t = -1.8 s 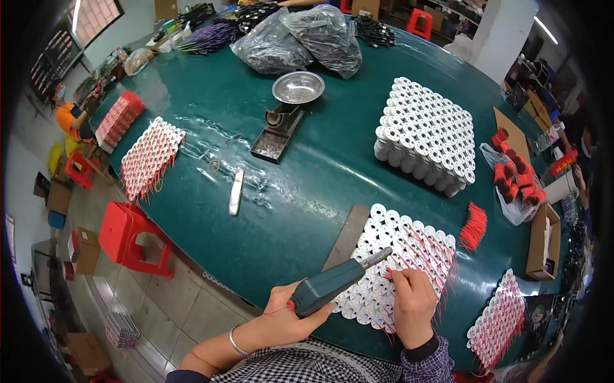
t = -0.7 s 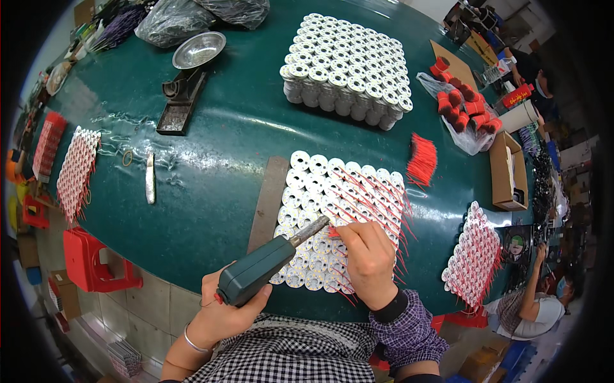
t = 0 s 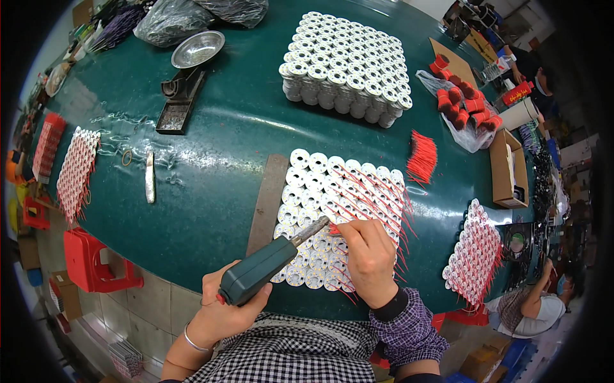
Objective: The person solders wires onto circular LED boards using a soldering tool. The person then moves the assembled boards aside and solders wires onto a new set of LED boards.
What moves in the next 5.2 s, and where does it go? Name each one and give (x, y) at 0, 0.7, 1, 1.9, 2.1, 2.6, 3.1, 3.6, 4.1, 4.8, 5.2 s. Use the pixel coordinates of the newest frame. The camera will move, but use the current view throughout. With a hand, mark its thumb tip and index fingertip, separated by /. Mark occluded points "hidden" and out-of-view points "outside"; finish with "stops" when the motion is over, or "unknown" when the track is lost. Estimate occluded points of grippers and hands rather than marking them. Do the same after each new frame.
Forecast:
dark green soldering gun: (266, 264) (252, 265) (255, 269) (257, 270) (258, 269) (252, 270) (258, 269) (251, 269) (242, 269) (253, 279) (261, 283)
small bunch of red wires: (335, 230) (331, 233) (328, 234) (326, 234) (326, 234) (326, 235) (326, 235) (326, 235) (330, 232) (334, 249) (331, 250)
left hand: (268, 288)/(264, 278) (261, 289)/(256, 283) (261, 290)/(256, 274) (259, 291)/(257, 278) (259, 292)/(257, 279) (256, 293)/(253, 278) (260, 291)/(258, 280) (257, 294)/(253, 282) (253, 299)/(250, 293) (259, 306)/(255, 297) (264, 304)/(261, 294)
right hand: (350, 241)/(344, 225) (345, 246)/(343, 228) (342, 247)/(339, 230) (340, 246)/(337, 231) (340, 245)/(337, 231) (338, 241)/(335, 232) (343, 239)/(336, 232) (341, 240)/(335, 232) (340, 238)/(339, 232) (347, 256)/(343, 247) (346, 256)/(341, 247)

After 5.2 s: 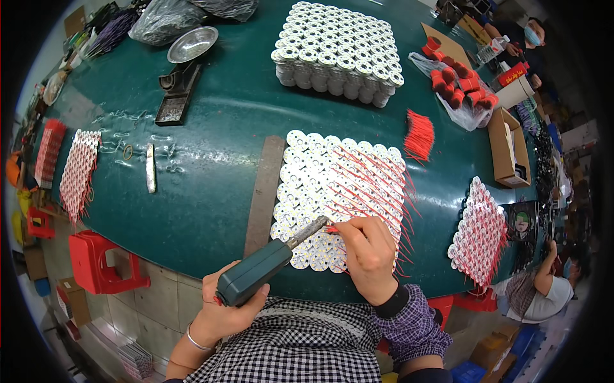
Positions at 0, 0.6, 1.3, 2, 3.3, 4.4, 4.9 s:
dark green soldering gun: (263, 265) (245, 267) (255, 270) (244, 273) (257, 283) (247, 285) (251, 288)
small bunch of red wires: (332, 230) (332, 231) (326, 235) (327, 236) (329, 246) (322, 247) (322, 246)
left hand: (266, 288)/(263, 276) (255, 289)/(250, 279) (258, 292)/(254, 278) (253, 296)/(249, 282) (260, 302)/(257, 293) (253, 303)/(250, 292) (253, 307)/(252, 297)
right hand: (347, 236)/(342, 226) (348, 239)/(343, 228) (342, 242)/(335, 233) (341, 241)/(336, 233) (344, 254)/(340, 244) (331, 253)/(331, 250) (333, 253)/(332, 251)

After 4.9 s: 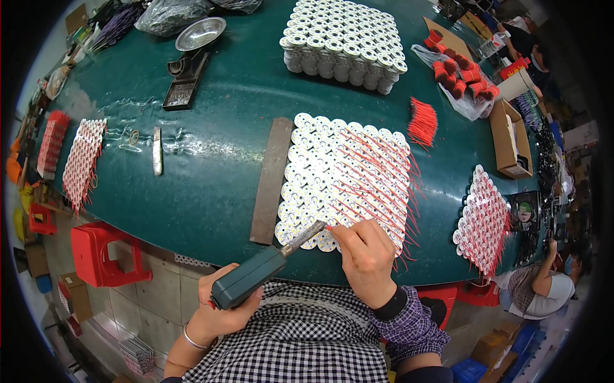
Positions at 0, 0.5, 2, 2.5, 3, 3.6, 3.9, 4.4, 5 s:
dark green soldering gun: (257, 271) (245, 274) (244, 284) (251, 286) (251, 288) (258, 279) (241, 278) (229, 279) (248, 284)
small bunch of red wires: (329, 228) (332, 231) (333, 242) (326, 245) (327, 246) (335, 247) (328, 246) (316, 238) (318, 240)
left hand: (259, 291)/(258, 280) (254, 296)/(249, 284) (254, 305)/(250, 290) (256, 308)/(254, 291) (255, 308)/(253, 295) (263, 300)/(254, 281) (258, 303)/(251, 284) (245, 300)/(237, 284) (254, 304)/(250, 288)
right hand: (340, 236)/(339, 233) (343, 239)/(340, 232) (343, 249)/(340, 243) (336, 253)/(333, 248) (337, 254)/(334, 249) (344, 252)/(344, 252) (334, 249)/(334, 250) (323, 243)/(324, 240) (325, 245)/(326, 242)

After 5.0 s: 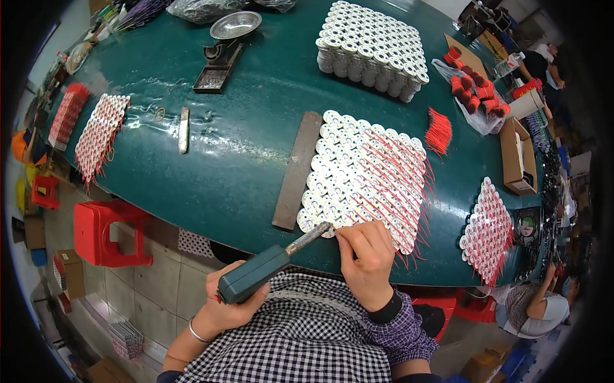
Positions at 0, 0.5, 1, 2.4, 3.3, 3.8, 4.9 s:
dark green soldering gun: (262, 269) (242, 271) (239, 263) (229, 250) (226, 223) (223, 220) (219, 139)
small bunch of red wires: hidden hidden hidden hidden hidden (441, 147) (391, 129)
left hand: (266, 291)/(263, 273) (255, 290)/(253, 278) (253, 285)/(248, 272) (249, 271)/(242, 250) (247, 247)/(234, 222) (242, 245)/(229, 217) (246, 177)/(235, 143)
right hand: (342, 236)/(344, 233) (341, 234)/(342, 232) (340, 235)/(341, 235) (381, 215)/(385, 216) (437, 145)/(439, 145) (446, 147)/(446, 146) (406, 137)/(399, 129)

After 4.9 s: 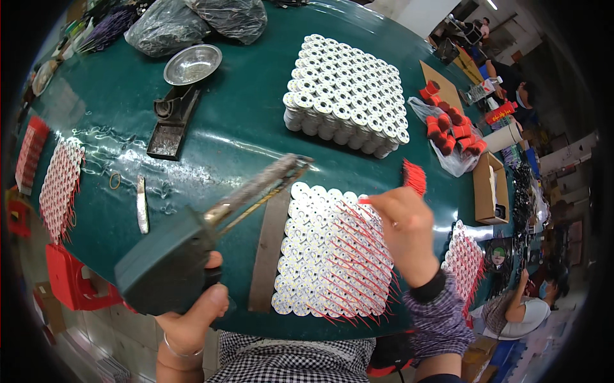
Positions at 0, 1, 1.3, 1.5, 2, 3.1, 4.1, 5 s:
dark green soldering gun: (182, 249) (273, 241) (273, 241) (267, 240) (255, 246) (246, 251) (263, 261) (245, 265)
small bunch of red wires: (366, 201) (327, 206) (327, 207) (326, 206) (322, 210) (319, 210) (323, 223) (325, 228)
left hand: (219, 291)/(200, 250) (275, 263)/(269, 257) (273, 265)/(267, 259) (273, 263)/(267, 253) (262, 272)/(256, 260) (262, 274)/(252, 262) (269, 283)/(262, 271) (257, 288)/(250, 281)
right hand: (381, 209)/(374, 202) (343, 221)/(339, 204) (343, 222)/(339, 205) (342, 221)/(337, 204) (338, 224)/(335, 208) (334, 222)/(331, 209) (336, 231)/(335, 224) (337, 238)/(335, 227)

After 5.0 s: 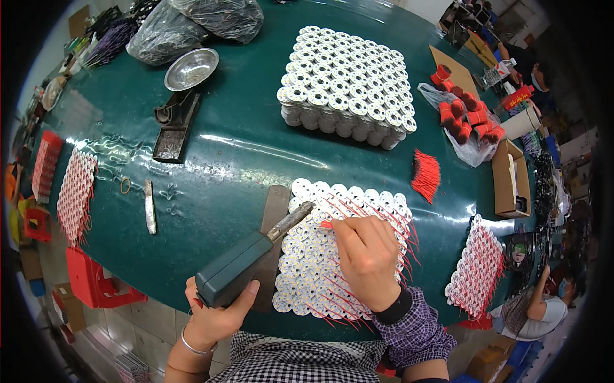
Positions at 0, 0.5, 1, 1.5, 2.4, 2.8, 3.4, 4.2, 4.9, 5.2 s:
dark green soldering gun: (244, 261) (248, 261) (257, 261) (242, 265) (246, 265) (243, 270) (255, 276) (255, 277) (244, 274) (239, 272)
small bunch of red wires: (327, 224) (321, 226) (321, 226) (322, 226) (321, 225) (328, 233) (327, 238) (328, 237) (326, 231) (334, 241)
left hand: (256, 285)/(248, 277) (257, 285)/(252, 274) (261, 282)/(254, 275) (255, 288)/(248, 278) (253, 286)/(248, 278) (254, 293)/(246, 282) (263, 296)/(258, 282) (263, 297)/(257, 287) (257, 298)/(249, 287) (253, 298)/(246, 287)
right hand: (341, 235)/(338, 223) (338, 239)/(331, 225) (340, 236)/(332, 223) (340, 237)/(333, 224) (338, 236)/(333, 223) (344, 251)/(336, 234) (343, 253)/(339, 239) (343, 253)/(339, 239) (343, 246)/(338, 236) (356, 258)/(349, 245)

